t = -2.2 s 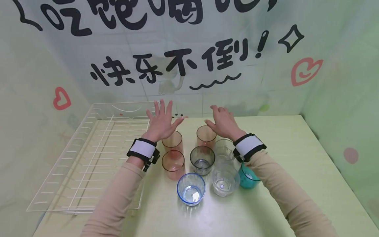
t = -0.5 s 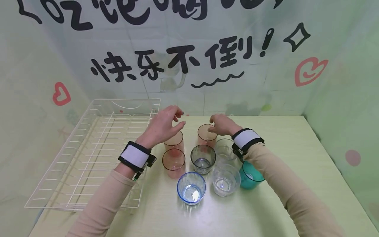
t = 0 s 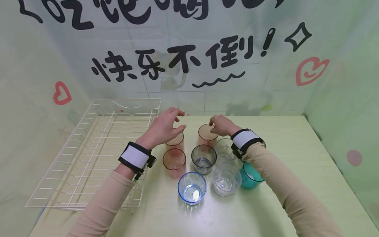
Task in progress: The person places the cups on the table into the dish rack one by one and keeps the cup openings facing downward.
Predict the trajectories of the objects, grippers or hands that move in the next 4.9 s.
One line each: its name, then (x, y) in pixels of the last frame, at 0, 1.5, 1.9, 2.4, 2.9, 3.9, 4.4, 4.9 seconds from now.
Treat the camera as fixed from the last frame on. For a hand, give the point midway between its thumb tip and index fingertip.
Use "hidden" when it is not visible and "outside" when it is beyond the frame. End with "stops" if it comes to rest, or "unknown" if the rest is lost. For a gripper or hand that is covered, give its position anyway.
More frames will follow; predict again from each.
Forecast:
pink translucent cup: (207, 136) (208, 136) (208, 133) (208, 125) (203, 114) (189, 108) stops
left hand: (182, 121) (179, 122) (179, 122) (178, 122) (177, 116) (183, 106) stops
right hand: (207, 128) (209, 128) (210, 124) (211, 117) (207, 110) (193, 107) (193, 108) (191, 109)

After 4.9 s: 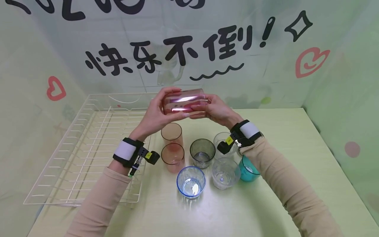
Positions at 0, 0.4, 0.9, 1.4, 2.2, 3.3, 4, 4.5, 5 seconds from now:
pink translucent cup: (184, 103) (182, 104) (176, 106) (163, 107) (124, 124) (110, 161) (118, 178) (118, 183) (117, 185)
left hand: (181, 104) (179, 104) (173, 104) (162, 106) (127, 122) (113, 157) (120, 175) (123, 179) (125, 181)
right hand: (188, 104) (188, 104) (191, 105) (194, 104) (199, 105) (197, 108) (199, 110) stops

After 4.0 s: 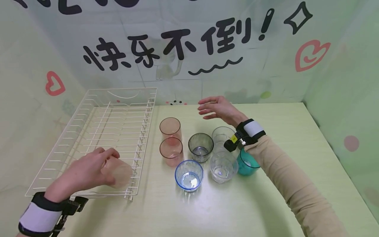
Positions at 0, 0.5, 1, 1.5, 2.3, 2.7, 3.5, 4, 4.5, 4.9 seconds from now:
pink translucent cup: (117, 172) (116, 177) (116, 178) (115, 179) stops
left hand: (119, 169) (122, 173) (124, 175) (126, 177) (127, 176) (127, 173) (127, 164) (132, 155) (132, 143) (133, 134)
right hand: (198, 105) (197, 105) (197, 106) (198, 106) (198, 107) (197, 108) (199, 107) (203, 106) (208, 103) (221, 103)

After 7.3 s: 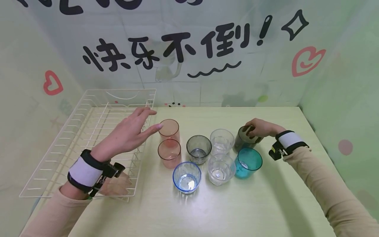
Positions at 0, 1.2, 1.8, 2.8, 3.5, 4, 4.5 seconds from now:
tall dark gray cup: (246, 139) (246, 137) (247, 133) (243, 110) (221, 108) (203, 114) (189, 120)
left hand: (157, 120) (158, 125) (158, 125) (158, 122) (160, 111) (165, 110) (178, 119)
right hand: (241, 133) (245, 132) (246, 128) (245, 107) (224, 102) (209, 108) (195, 115)

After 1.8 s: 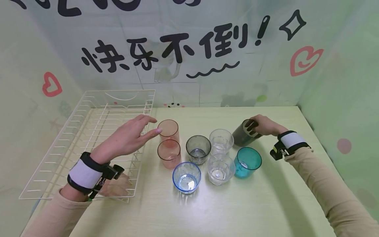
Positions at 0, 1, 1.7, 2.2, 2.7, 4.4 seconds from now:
tall dark gray cup: (246, 132) (241, 110) (219, 108) (202, 114) (188, 120) (184, 120)
left hand: (157, 126) (157, 122) (159, 112) (164, 111) (177, 119) (182, 121)
right hand: (245, 128) (244, 107) (223, 102) (208, 108) (194, 116) (187, 117)

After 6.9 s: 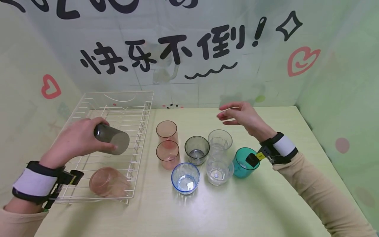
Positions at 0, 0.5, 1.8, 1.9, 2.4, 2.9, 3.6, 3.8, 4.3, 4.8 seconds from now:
tall dark gray cup: (112, 138) (115, 150) (121, 158) stops
left hand: (115, 138) (119, 147) (123, 155) (123, 155) (123, 154) (125, 152) (123, 147) (124, 142) (130, 127) (137, 118)

